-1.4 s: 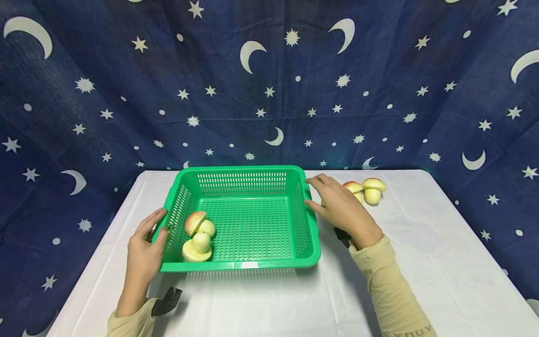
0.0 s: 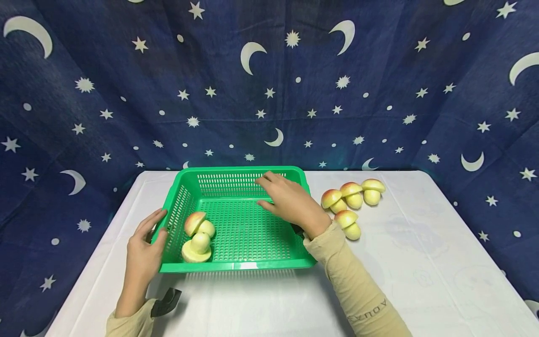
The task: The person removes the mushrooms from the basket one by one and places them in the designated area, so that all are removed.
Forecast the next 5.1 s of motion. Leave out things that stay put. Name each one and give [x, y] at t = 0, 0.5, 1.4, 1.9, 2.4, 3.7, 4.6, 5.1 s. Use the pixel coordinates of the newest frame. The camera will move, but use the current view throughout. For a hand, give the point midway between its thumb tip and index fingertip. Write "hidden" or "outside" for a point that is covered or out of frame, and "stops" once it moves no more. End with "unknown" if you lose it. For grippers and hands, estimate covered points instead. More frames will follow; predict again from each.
right hand: [258, 194] [244, 202] [225, 211] [209, 218] [198, 219] [189, 224] [189, 219] [193, 217]

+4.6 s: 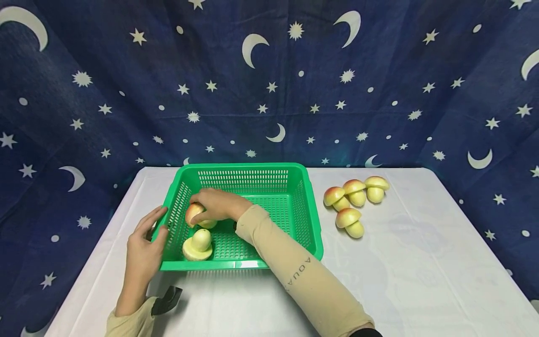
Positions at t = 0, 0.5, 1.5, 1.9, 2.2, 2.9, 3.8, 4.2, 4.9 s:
red-capped toy mushroom: [200, 216] [204, 213] [220, 201] [227, 198] [233, 196] [248, 194] [272, 193] [281, 194] [292, 193]
right hand: [190, 216] [194, 214] [212, 205] [219, 201] [225, 198] [241, 196] [266, 193] [275, 194] [287, 193]

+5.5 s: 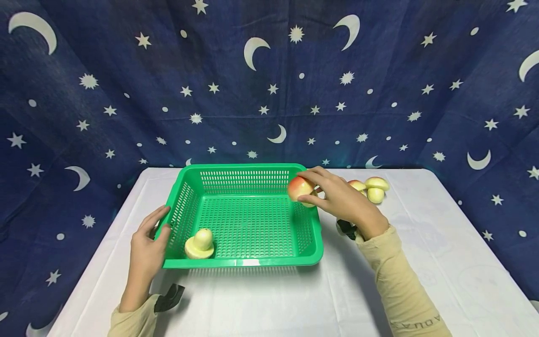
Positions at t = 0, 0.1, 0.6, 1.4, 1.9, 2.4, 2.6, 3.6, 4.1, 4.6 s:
red-capped toy mushroom: [302, 191] [304, 191] [318, 191] [335, 194] [345, 196] [355, 197] [358, 199] [369, 206] [373, 210] [375, 214]
right hand: [300, 188] [302, 188] [316, 188] [335, 191] [345, 192] [354, 194] [357, 195] [369, 200] [373, 205] [374, 209]

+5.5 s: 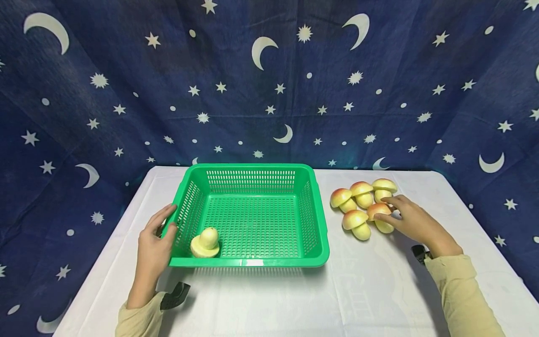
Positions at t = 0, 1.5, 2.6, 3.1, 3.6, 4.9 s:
right hand: [382, 210] [354, 196] [321, 191] [304, 191] [285, 192] [244, 202]

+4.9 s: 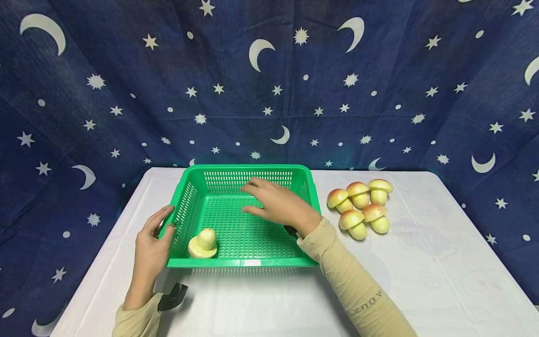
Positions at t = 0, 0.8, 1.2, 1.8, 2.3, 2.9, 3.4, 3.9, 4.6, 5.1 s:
red-capped toy mushroom: [204, 243] [204, 243] [204, 243] [204, 243] [204, 243] [205, 244] [206, 243] [206, 241] [214, 231] [226, 224]
right hand: [242, 203] [217, 213] [206, 220] [196, 231] [194, 240] [201, 245] [206, 248] [206, 245] [216, 236] [227, 228]

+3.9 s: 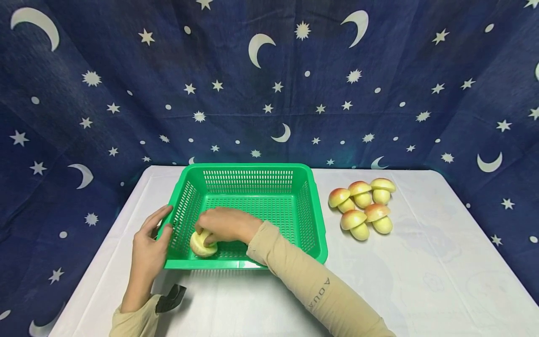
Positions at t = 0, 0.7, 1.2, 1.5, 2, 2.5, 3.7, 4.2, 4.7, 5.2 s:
red-capped toy mushroom: [205, 242] [213, 232] [225, 225] [231, 221] [245, 216] [256, 213] [284, 204] [301, 199] [313, 196] [325, 196]
right hand: [205, 245] [215, 237] [226, 229] [233, 225] [247, 220] [258, 216] [287, 205] [304, 199] [317, 196] [332, 197]

